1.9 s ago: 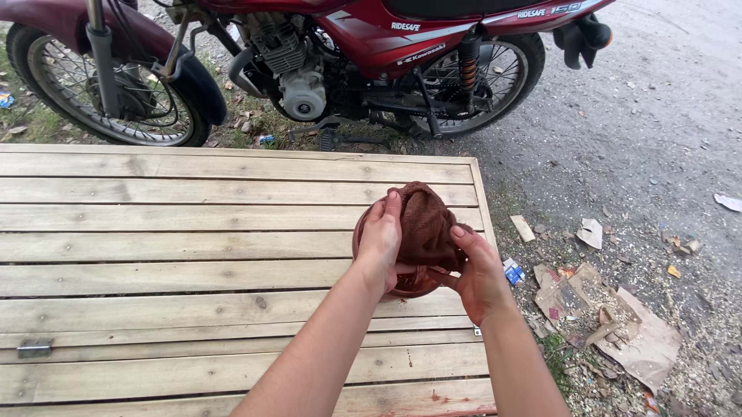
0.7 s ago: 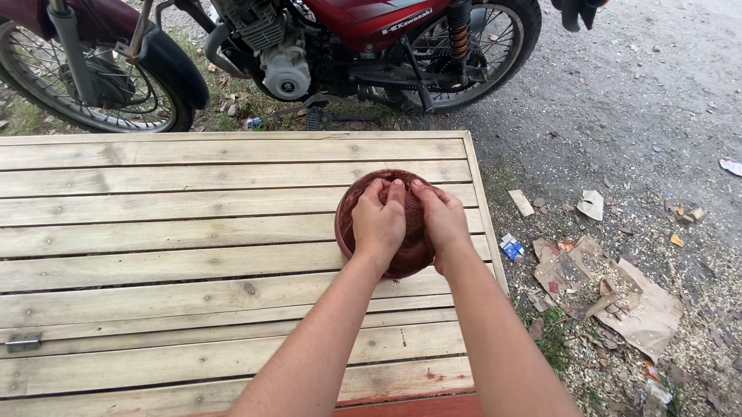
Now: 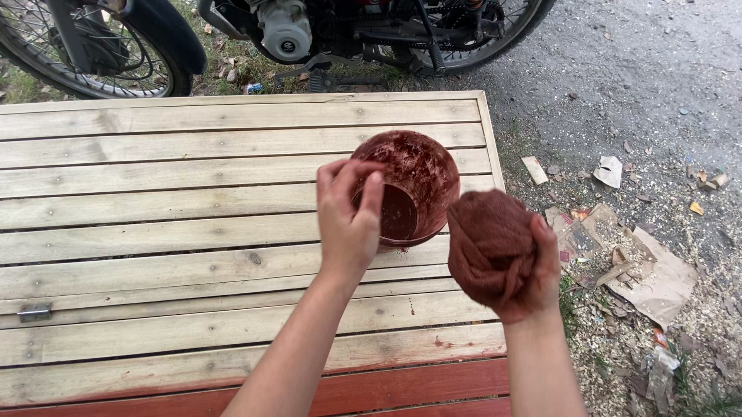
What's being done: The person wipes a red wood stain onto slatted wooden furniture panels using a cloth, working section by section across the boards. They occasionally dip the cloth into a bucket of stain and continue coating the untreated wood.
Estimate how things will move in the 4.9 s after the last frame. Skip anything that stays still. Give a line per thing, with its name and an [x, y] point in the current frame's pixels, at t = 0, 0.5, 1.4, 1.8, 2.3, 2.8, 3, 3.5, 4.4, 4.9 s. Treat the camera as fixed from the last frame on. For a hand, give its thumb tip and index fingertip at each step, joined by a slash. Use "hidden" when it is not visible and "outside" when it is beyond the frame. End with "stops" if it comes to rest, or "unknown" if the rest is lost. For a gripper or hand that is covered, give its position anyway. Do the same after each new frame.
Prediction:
stain-soaked reddish-brown cloth: [493, 249] [388, 328] [412, 311] [473, 298] [347, 318] [509, 304] [503, 302] [437, 329] [454, 350] [513, 357]
left hand: [377, 174]/[382, 172] [336, 310]/[336, 295] [304, 350]/[316, 289] [309, 346]/[307, 287] [296, 328]/[300, 285] [301, 345]/[298, 292] [299, 345]/[299, 292] [300, 342]/[301, 291] [378, 324]/[373, 286] [382, 335]/[388, 289]
right hand: [540, 216]/[480, 202] [363, 348]/[383, 309] [390, 315]/[416, 296] [454, 308]/[467, 287] [342, 345]/[341, 310] [489, 317]/[509, 300] [487, 315]/[503, 293] [434, 345]/[436, 311] [443, 356]/[462, 326] [489, 354]/[519, 346]

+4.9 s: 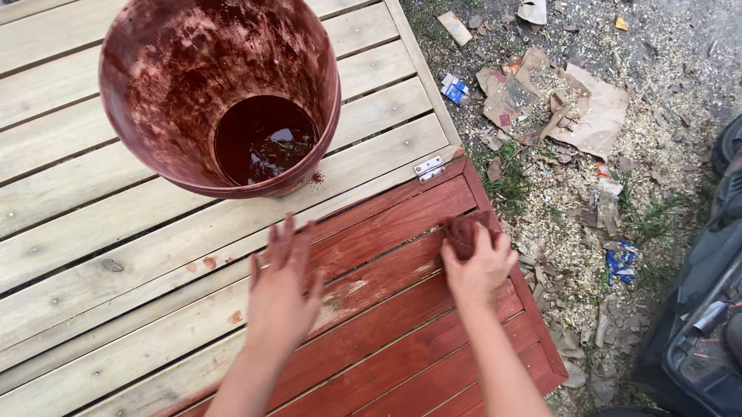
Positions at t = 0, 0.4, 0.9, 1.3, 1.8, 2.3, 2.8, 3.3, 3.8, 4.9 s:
stain-soaked reddish-brown cloth: [470, 237] [227, 374] [487, 236] [376, 265] outside [271, 332] [182, 372] [244, 318] [294, 271] [323, 255]
left hand: [319, 273]/[308, 219] [188, 337]/[157, 311] [206, 358]/[171, 305] [214, 326]/[207, 282] outside outside/[27, 384] [55, 409]/[53, 338] [63, 341]/[37, 287] [103, 325]/[60, 281] [98, 325]/[62, 281]
right hand: [445, 243]/[474, 224] [214, 408]/[200, 379] [487, 213]/[513, 196] [356, 273]/[378, 248] outside [281, 343]/[260, 312] [141, 397]/[190, 357] [243, 323]/[241, 296] [270, 280]/[296, 264] [296, 266]/[318, 239]

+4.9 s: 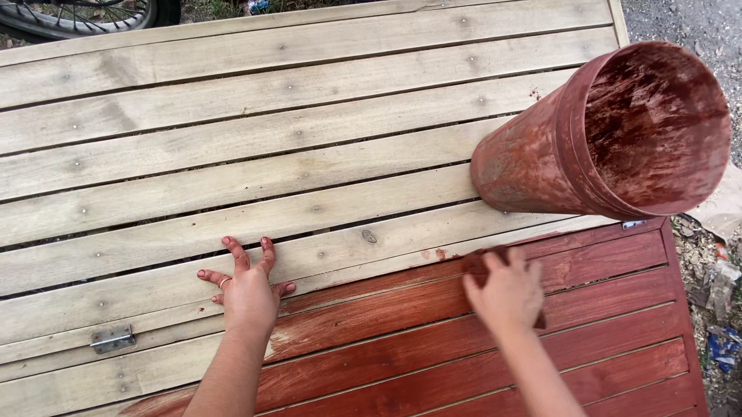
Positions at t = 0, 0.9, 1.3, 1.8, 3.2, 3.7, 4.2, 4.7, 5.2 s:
stain-soaked reddish-brown cloth: [496, 278] [582, 274] [339, 313] [508, 270] [331, 292] [157, 327] [159, 325] [379, 307] [159, 338]
left hand: [295, 287]/[273, 241] [296, 289]/[273, 241] [290, 288]/[262, 237] [360, 305]/[339, 258] [184, 347]/[156, 311] [36, 401]/[3, 359] [101, 373]/[75, 311] [105, 377]/[80, 318] [100, 379]/[81, 320]
right hand: [467, 281]/[490, 261] [576, 242]/[606, 238] [310, 338]/[314, 301] [493, 263]/[510, 245] [309, 304]/[333, 272] [130, 340]/[141, 304] [139, 342]/[146, 309] [362, 310]/[385, 282] [144, 372]/[145, 333]

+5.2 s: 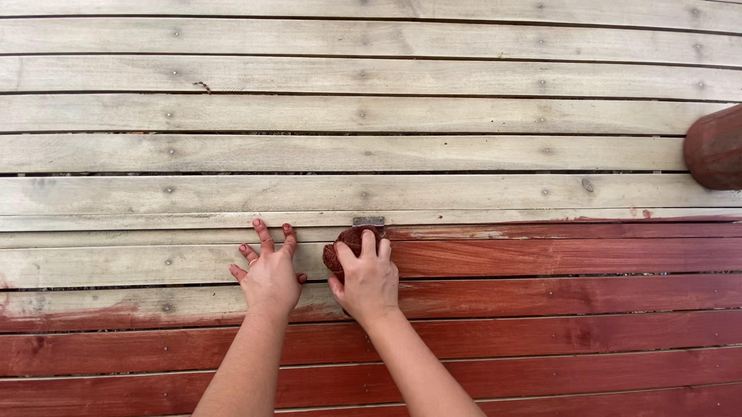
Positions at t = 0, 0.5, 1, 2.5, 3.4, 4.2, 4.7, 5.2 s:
stain-soaked reddish-brown cloth: [354, 255] [569, 254] [382, 256] [622, 258] [396, 273] [477, 289] [128, 285] [414, 282]
left hand: [299, 279]/[290, 226] [295, 281]/[286, 228] [289, 283]/[281, 231] [287, 282]/[274, 229] [289, 278]/[277, 229] [319, 272]/[308, 219] [85, 274]/[73, 243] [188, 276]/[171, 227]
right hand: [338, 281]/[344, 248] [554, 245]/[584, 231] [362, 259]/[387, 242] [610, 254]/[638, 236] [385, 305]/[393, 269] [451, 301]/[482, 282] [96, 321]/[101, 278] [397, 289]/[412, 272]

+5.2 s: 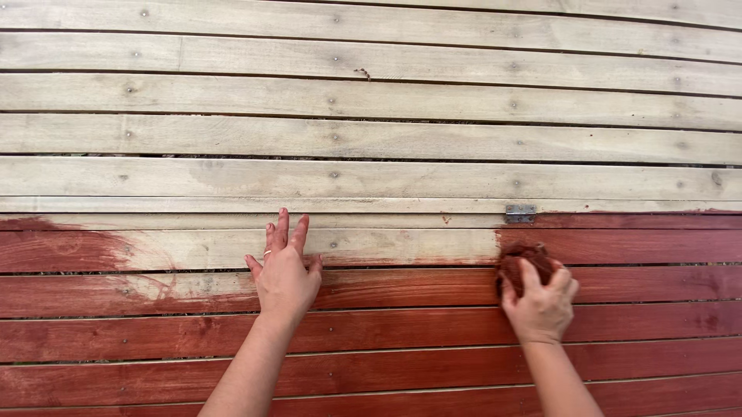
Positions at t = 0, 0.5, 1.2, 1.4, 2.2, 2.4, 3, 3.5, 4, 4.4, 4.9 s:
stain-soaked reddish-brown cloth: [526, 270] [573, 286] [410, 289] [567, 295] [371, 237] [528, 243] [509, 237] [452, 233] [392, 230] [538, 253] [556, 246]
left hand: [320, 261]/[303, 212] [325, 268]/[310, 203] [319, 273]/[304, 210] [319, 275]/[304, 211] [318, 275]/[305, 210] [322, 273]/[308, 209] [325, 270]/[314, 209] [329, 268]/[316, 204] [325, 266]/[313, 202] [318, 268]/[305, 201] [327, 265]/[312, 199]
right hand: [507, 277]/[523, 261] [534, 293]/[574, 274] [403, 319]/[405, 287] [543, 306]/[569, 283] [372, 265]/[371, 231] [510, 259]/[528, 231] [489, 256]/[511, 228] [442, 259]/[448, 229] [384, 257]/[387, 228] [521, 274]/[536, 244] [530, 261]/[556, 242]

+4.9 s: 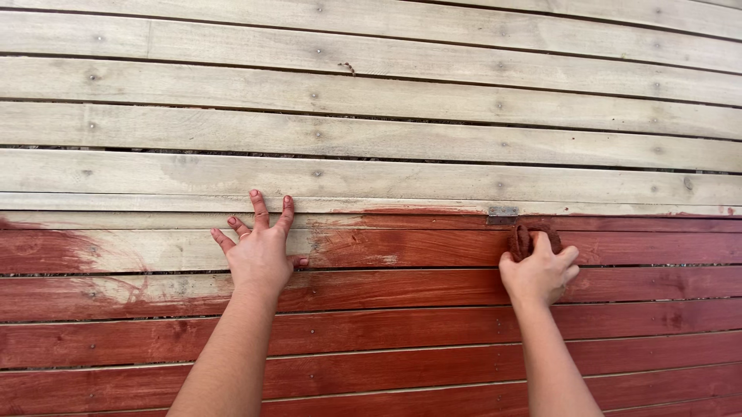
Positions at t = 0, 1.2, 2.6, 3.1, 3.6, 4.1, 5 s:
stain-soaked reddish-brown cloth: [533, 246] [153, 243] [388, 280] [224, 266] [445, 254] [315, 253] [389, 234]
left hand: [308, 264]/[292, 197] [76, 266]/[72, 228] [109, 299]/[118, 221] [71, 287]/[121, 220] [112, 286]/[112, 221] [283, 262]/[235, 219] [278, 270]/[257, 235]
right hand: [509, 260]/[533, 242] [136, 266]/[141, 247] [367, 281]/[381, 277] [201, 286]/[217, 269] [426, 253]/[442, 243] [295, 268]/[305, 255] [369, 234]/[384, 232]

